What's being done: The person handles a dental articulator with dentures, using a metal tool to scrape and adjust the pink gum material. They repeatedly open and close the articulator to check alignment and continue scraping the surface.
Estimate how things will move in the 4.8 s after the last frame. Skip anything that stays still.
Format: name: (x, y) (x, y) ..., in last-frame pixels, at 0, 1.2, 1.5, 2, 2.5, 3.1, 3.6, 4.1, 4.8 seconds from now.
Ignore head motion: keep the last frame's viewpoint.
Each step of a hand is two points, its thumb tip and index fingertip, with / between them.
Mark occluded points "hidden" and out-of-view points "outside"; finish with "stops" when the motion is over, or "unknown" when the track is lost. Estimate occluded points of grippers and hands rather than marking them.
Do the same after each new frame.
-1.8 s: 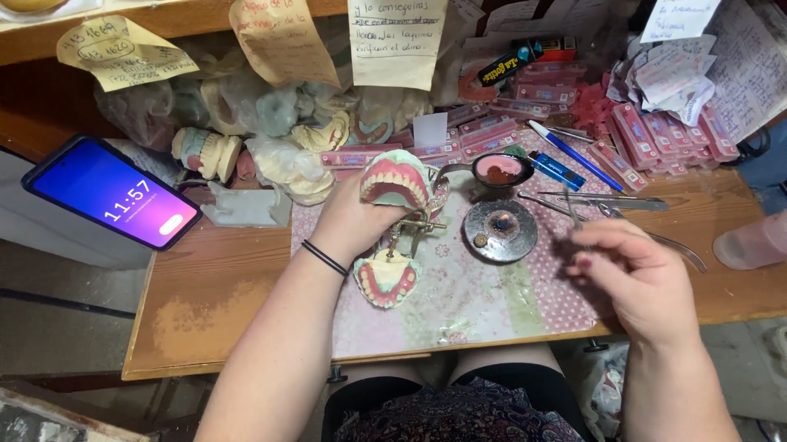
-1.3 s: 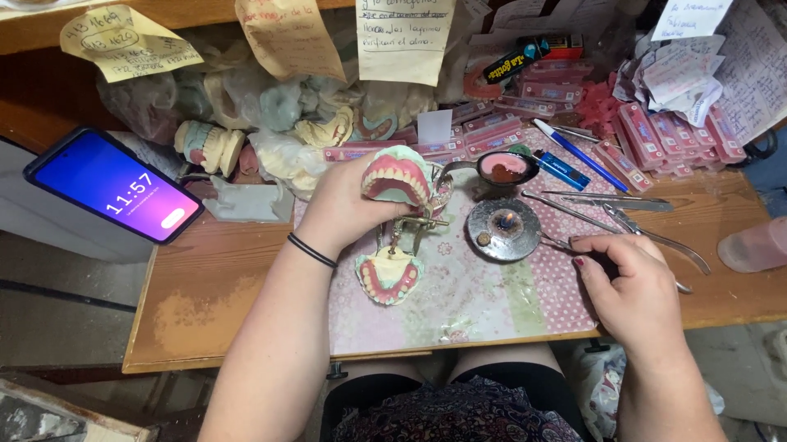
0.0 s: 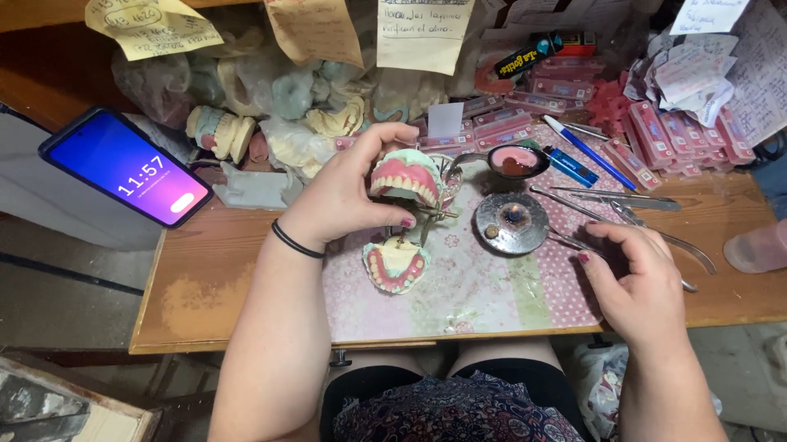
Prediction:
left hand: (413, 222)/(413, 134) (355, 256)/(353, 256) (411, 266)/(402, 257) (409, 258)/(390, 247) (423, 212)/(409, 116) (427, 209)/(427, 146) (424, 210)/(427, 148) (423, 209)/(427, 149) (432, 204)/(423, 144)
right hand: (587, 256)/(590, 233) (501, 292)/(491, 286) (429, 266)/(411, 259) (423, 258)/(416, 254) (429, 276)/(413, 270) (427, 276)/(409, 270) (428, 275)/(412, 271) (425, 276)/(414, 272) (423, 275)/(419, 266)

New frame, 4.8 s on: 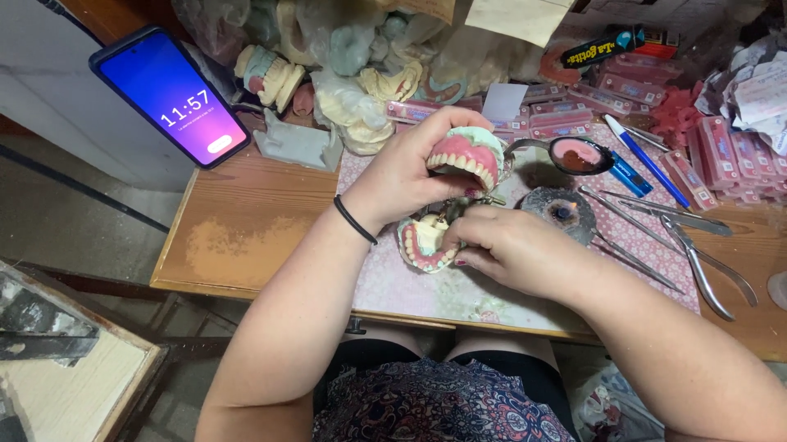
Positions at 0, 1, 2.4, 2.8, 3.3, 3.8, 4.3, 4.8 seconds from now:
dental articulator with dentures: (453, 195) (453, 195) (489, 243) (493, 250) (492, 263) (377, 236) (308, 223) (377, 233)
small metal dental bur: hidden hidden hidden hidden hidden (488, 235) (476, 230) (464, 155)
left hand: (482, 187)/(486, 122) (485, 189)/(487, 124) (461, 274)/(467, 200) (467, 320)/(469, 206) (483, 328)/(461, 229) (390, 275)/(321, 199) (352, 252)/(269, 184) (397, 261)/(365, 193)
right hand: (454, 259)/(451, 249) (456, 257)/(453, 247) (449, 298)/(476, 240) (451, 307)/(476, 241) (461, 331)/(465, 253) (447, 306)/(462, 277) (473, 255)/(477, 249) (471, 188)/(475, 198)

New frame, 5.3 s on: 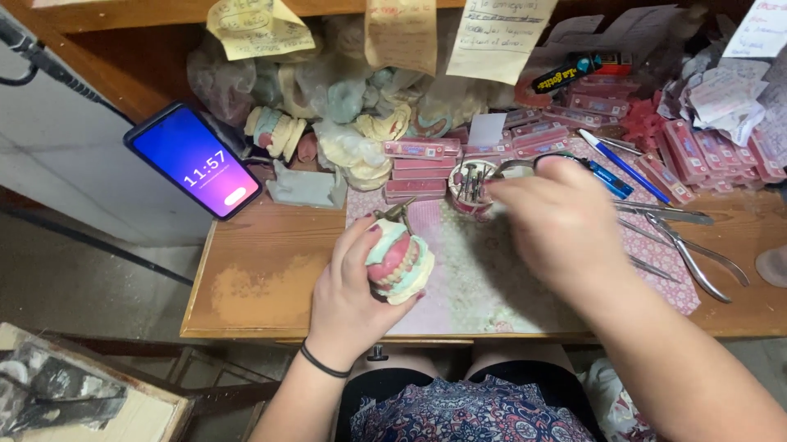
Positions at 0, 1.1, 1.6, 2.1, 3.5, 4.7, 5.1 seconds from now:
dental articulator with dentures: (398, 258) (387, 241) (444, 223) (442, 227) (455, 246) (460, 251) (460, 251)
metal wax carving tool: (648, 268) (648, 259) (581, 249) (605, 231) (605, 221) (556, 259) (557, 256)
left hand: (416, 291)/(376, 233) (417, 303)/(352, 225) (464, 287)/(413, 209) (464, 281)/(411, 218) (473, 302)/(424, 231) (483, 314)/(429, 234) (483, 312)/(430, 233)
right hand: (510, 197)/(494, 193) (604, 246)/(610, 241) (545, 261)/(567, 245) (613, 227)/(587, 223) (629, 218)/(605, 217) (579, 258)/(555, 257) (579, 254)/(554, 252)

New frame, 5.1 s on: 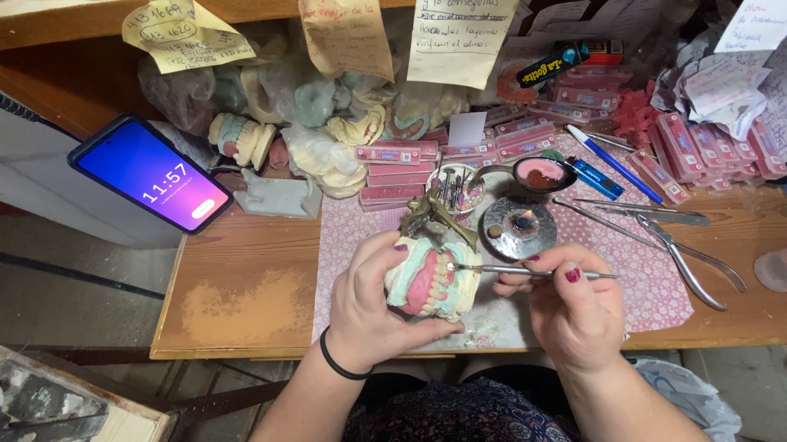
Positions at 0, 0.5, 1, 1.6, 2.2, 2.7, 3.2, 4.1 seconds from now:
metal wax carving tool: (536, 271) (589, 230) (591, 232) (594, 233) (527, 267) (527, 268) (533, 267) (538, 268)
left hand: (459, 331)/(398, 251) (452, 320)/(394, 251) (449, 315)/(397, 250) (450, 314)/(399, 252) stops
right hand: (560, 268)/(535, 265) (597, 221)/(584, 224) (603, 222)/(586, 226) (607, 221)/(588, 227) (549, 261)/(529, 263) (544, 261)/(525, 265) (550, 265)/(529, 263) (554, 267)/(531, 262)

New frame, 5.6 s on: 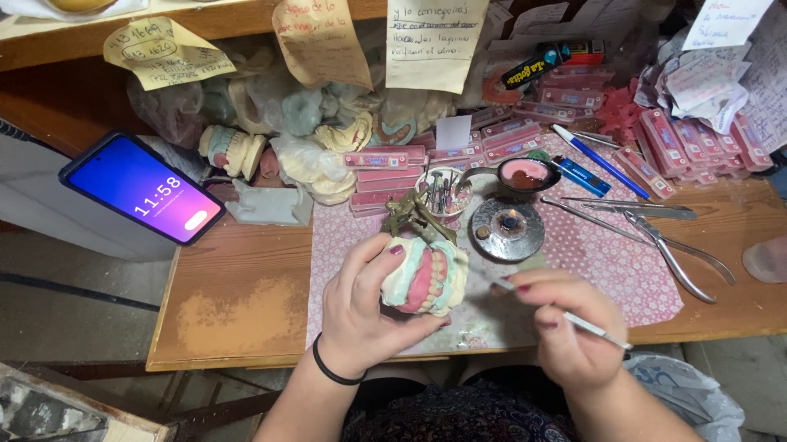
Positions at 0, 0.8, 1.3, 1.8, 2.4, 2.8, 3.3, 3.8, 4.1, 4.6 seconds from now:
dental articulator with dentures: (424, 266) (416, 269) (417, 273) (416, 273) (417, 274) (416, 274) (417, 275) (418, 278) stops
metal wax carving tool: (561, 312) (606, 219) (513, 282) (515, 287) (526, 306) (527, 301) (539, 288) (530, 285) (527, 290) (557, 261)
left hand: (446, 315)/(396, 255) (446, 327)/(381, 253) (447, 335)/(381, 253) (446, 335)/(379, 254) (447, 335)/(379, 255) (445, 334)/(378, 255) (444, 340)/(379, 254) (442, 348)/(383, 252) (439, 356)/(385, 253) (437, 356)/(382, 252)
right hand: (549, 305)/(529, 292) (611, 211)/(586, 209) (533, 279)/(509, 278) (531, 290)/(510, 286) (536, 312)/(510, 305) (537, 307)/(512, 300) (544, 292)/(519, 284) (539, 288)/(513, 281) (537, 294)/(511, 287) (575, 263)/(550, 261)

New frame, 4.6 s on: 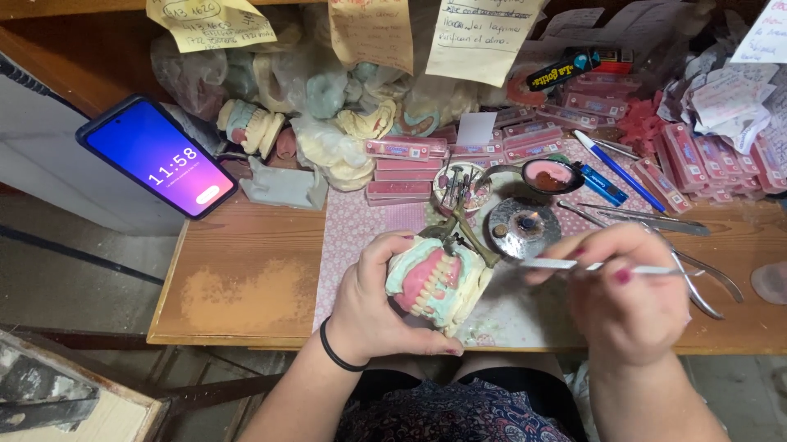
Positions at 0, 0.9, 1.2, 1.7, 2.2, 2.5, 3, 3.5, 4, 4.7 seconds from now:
dental articulator with dentures: (439, 277) (441, 287) (447, 289) stops
metal wax carving tool: (588, 265) (614, 223) (632, 217) (636, 202) (564, 277) (551, 285) (557, 283) (556, 307) (563, 319) (569, 293)
left hand: (451, 352)/(404, 243) (451, 364)/(408, 252) (453, 371)/(417, 255) (456, 362)/(417, 252) stops
right hand: (606, 268)/(580, 264) (623, 206)/(598, 213) (640, 202)/(614, 206) (649, 187)/(625, 191) (586, 269)/(557, 273) (569, 281)/(544, 281) (574, 280)/(548, 280) (569, 309)/(539, 302) (563, 322)/(531, 313) (580, 291)/(552, 290)

